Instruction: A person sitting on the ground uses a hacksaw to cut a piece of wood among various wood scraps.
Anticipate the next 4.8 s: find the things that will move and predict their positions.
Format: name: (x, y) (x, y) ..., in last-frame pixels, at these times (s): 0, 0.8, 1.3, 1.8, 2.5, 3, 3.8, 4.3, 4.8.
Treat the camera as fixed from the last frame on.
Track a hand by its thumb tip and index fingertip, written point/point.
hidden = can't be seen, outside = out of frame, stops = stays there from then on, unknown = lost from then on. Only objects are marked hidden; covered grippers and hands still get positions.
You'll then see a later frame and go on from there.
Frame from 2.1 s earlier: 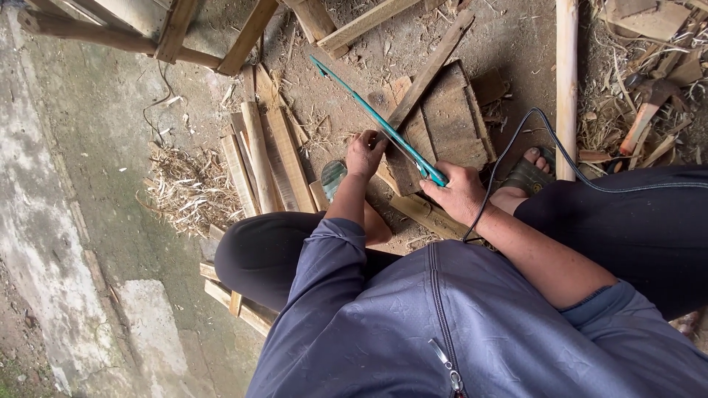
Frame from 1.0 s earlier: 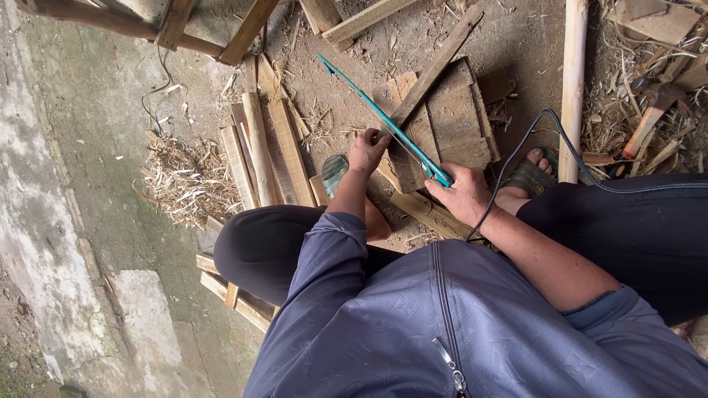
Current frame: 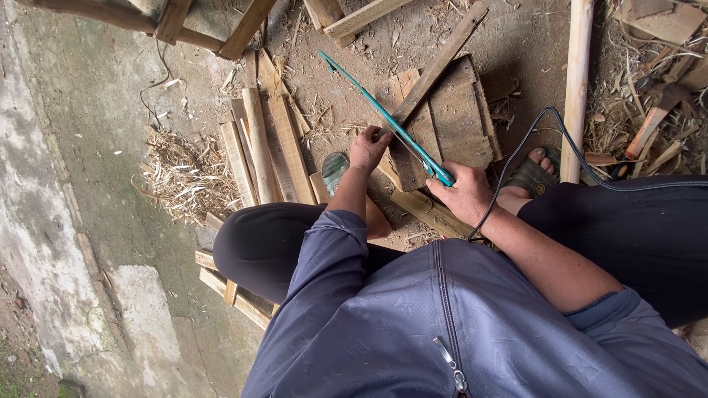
teal hacksaw: (386, 118) (386, 120) (388, 118) (387, 114) (382, 116) (409, 118) (649, 17) outside outside
long dark wooden strip: (430, 73) (431, 73) (431, 74) (428, 74) (423, 75) (425, 76) (421, 79) (418, 88) (414, 97)
left hand: (391, 136)/(383, 133) (390, 136)/(383, 133) (391, 136)/(382, 131) (387, 132)/(379, 130) (388, 142)/(379, 135) (390, 135)/(384, 132) (388, 135)/(386, 134) (387, 143)/(379, 143) (384, 149)/(380, 144)
right hand: (429, 183)/(440, 184) (429, 185)/(439, 186) (431, 184)/(442, 187) (429, 181)/(442, 185) (427, 177)/(440, 181) (455, 189)/(466, 195) (688, 150)/(694, 134) outside outside

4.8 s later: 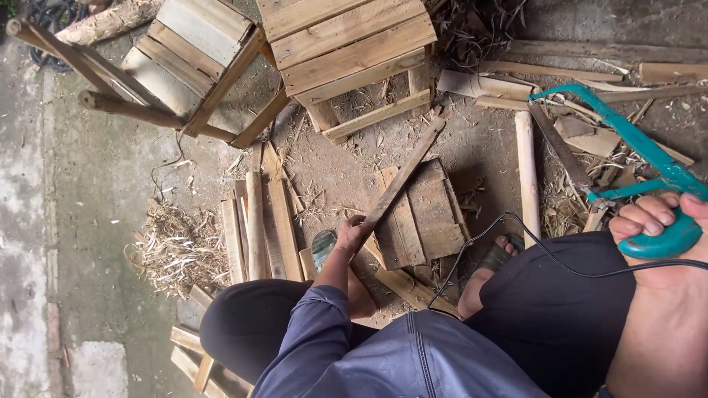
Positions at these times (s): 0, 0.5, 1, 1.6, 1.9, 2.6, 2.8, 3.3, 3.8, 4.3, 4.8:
teal hacksaw: (625, 166) (653, 176) (655, 167) (665, 170) (670, 171) (633, 163) (613, 156) (560, 152) (577, 142) (556, 129) (484, 172)
long dark wooden strip: (397, 185) (406, 179) (414, 163) (412, 166) (399, 171) (304, 137) (318, 153) (385, 197) (385, 192) (388, 192) (377, 190)
left hand: (371, 225)/(368, 220) (391, 184)/(384, 173) (438, 163)/(427, 142) (425, 163)/(421, 135) (417, 152)/(406, 125) (305, 125)/(275, 102) (289, 142)/(268, 129) (332, 209)/(332, 214) (336, 216)/(344, 219) (344, 221)/(357, 223) (384, 204)/(374, 191)
right hand: (687, 200)/(681, 207) outside outside outside outside (683, 184)/(680, 193) (663, 174)/(660, 180) (615, 166)/(613, 177) (637, 161)/(637, 167) (610, 176)/(607, 174) (516, 254)/(517, 244)

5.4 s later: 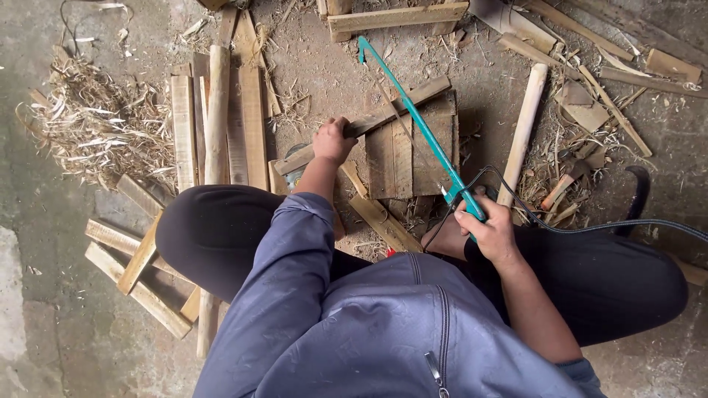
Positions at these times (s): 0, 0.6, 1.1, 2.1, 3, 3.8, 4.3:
teal hacksaw: (423, 133) (401, 133) (402, 135) (395, 126) (396, 127) (392, 133) (394, 134)
left hand: (356, 143)/(349, 127) (352, 143)/(348, 127) (350, 141)/(349, 127) (352, 123)/(351, 122) (362, 114)/(356, 107) (359, 120)/(359, 121) (355, 115)/(356, 113)
right hand: (454, 216)/(456, 219) (440, 216)/(440, 219) (439, 216)/(441, 229) (428, 213)/(429, 231) (428, 213)/(430, 233) (428, 215)/(432, 234) (427, 219)/(429, 241)

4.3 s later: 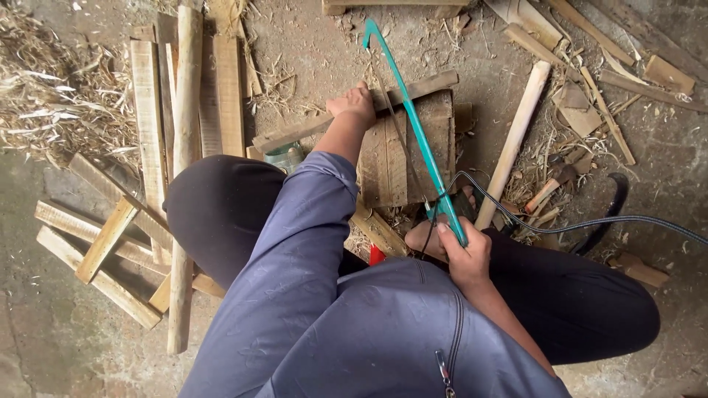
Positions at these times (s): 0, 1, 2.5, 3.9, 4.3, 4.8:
teal hacksaw: (415, 130) (428, 127) (410, 104) (425, 133) (415, 118) (412, 102)
long dark wooden strip: (356, 111) (364, 105) (370, 106) (358, 109) (361, 109) (365, 105)
left hand: (360, 100)/(360, 98) (377, 97)/(373, 92) (394, 115)/(375, 97) (375, 101)/(375, 95) (379, 98)/(378, 95) (383, 96)/(383, 92)
right hand: (442, 223)/(442, 246) (447, 216)/(449, 234) (436, 192)/(442, 185) (445, 221)/(440, 239) (439, 201)/(440, 225) (435, 193)/(431, 217)

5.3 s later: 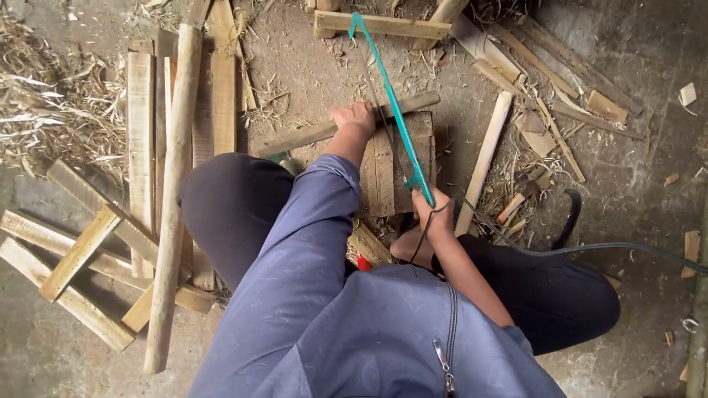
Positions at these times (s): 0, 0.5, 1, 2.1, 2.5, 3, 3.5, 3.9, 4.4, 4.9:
teal hacksaw: (395, 111) (395, 126) (396, 125) (413, 157) (399, 125) (426, 131) (417, 133) (416, 134) (413, 134) (423, 141)
left hand: (365, 113)/(365, 112) (363, 118)/(363, 115) (365, 119)/(365, 117) (361, 111)/(362, 109) (356, 112)/(356, 105) (359, 115)/(358, 96) (364, 115)/(372, 111) (366, 115)/(369, 108) (350, 115)/(340, 113) (352, 112)/(347, 110)
right hand: (415, 191)/(416, 209) (417, 209)/(420, 228) (419, 208)/(423, 225) (438, 243)/(437, 264) (419, 209)/(423, 225) (442, 217)/(439, 225) (433, 212)/(434, 225) (432, 210)/(432, 224) (428, 212)/(428, 234) (441, 214)/(439, 240)

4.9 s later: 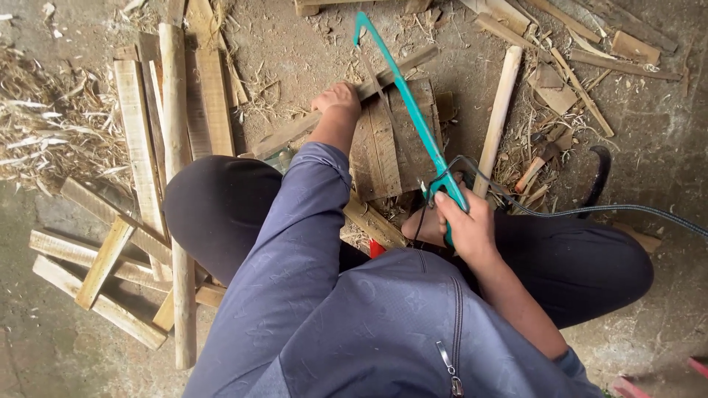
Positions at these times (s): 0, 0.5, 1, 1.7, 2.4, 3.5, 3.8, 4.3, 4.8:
teal hacksaw: (410, 116) (399, 88) (394, 85) (414, 126) (420, 118) (404, 114) (409, 118) (409, 123) (413, 132)
left hand: (343, 94)/(338, 93) (341, 96)/(336, 89) (350, 109)/(338, 91) (344, 103)/(344, 96) (342, 113)/(339, 95) (331, 103)/(327, 91) (352, 112)/(337, 91) (342, 100)/(337, 94) (343, 98)/(340, 97)
right hand: (437, 191)/(438, 219) (420, 167)/(422, 191) (418, 165)/(424, 190) (439, 213)/(441, 232) (449, 198)/(451, 211) (434, 198)/(438, 212) (439, 204)/(439, 220) (434, 208)/(436, 230) (446, 219)/(447, 241)

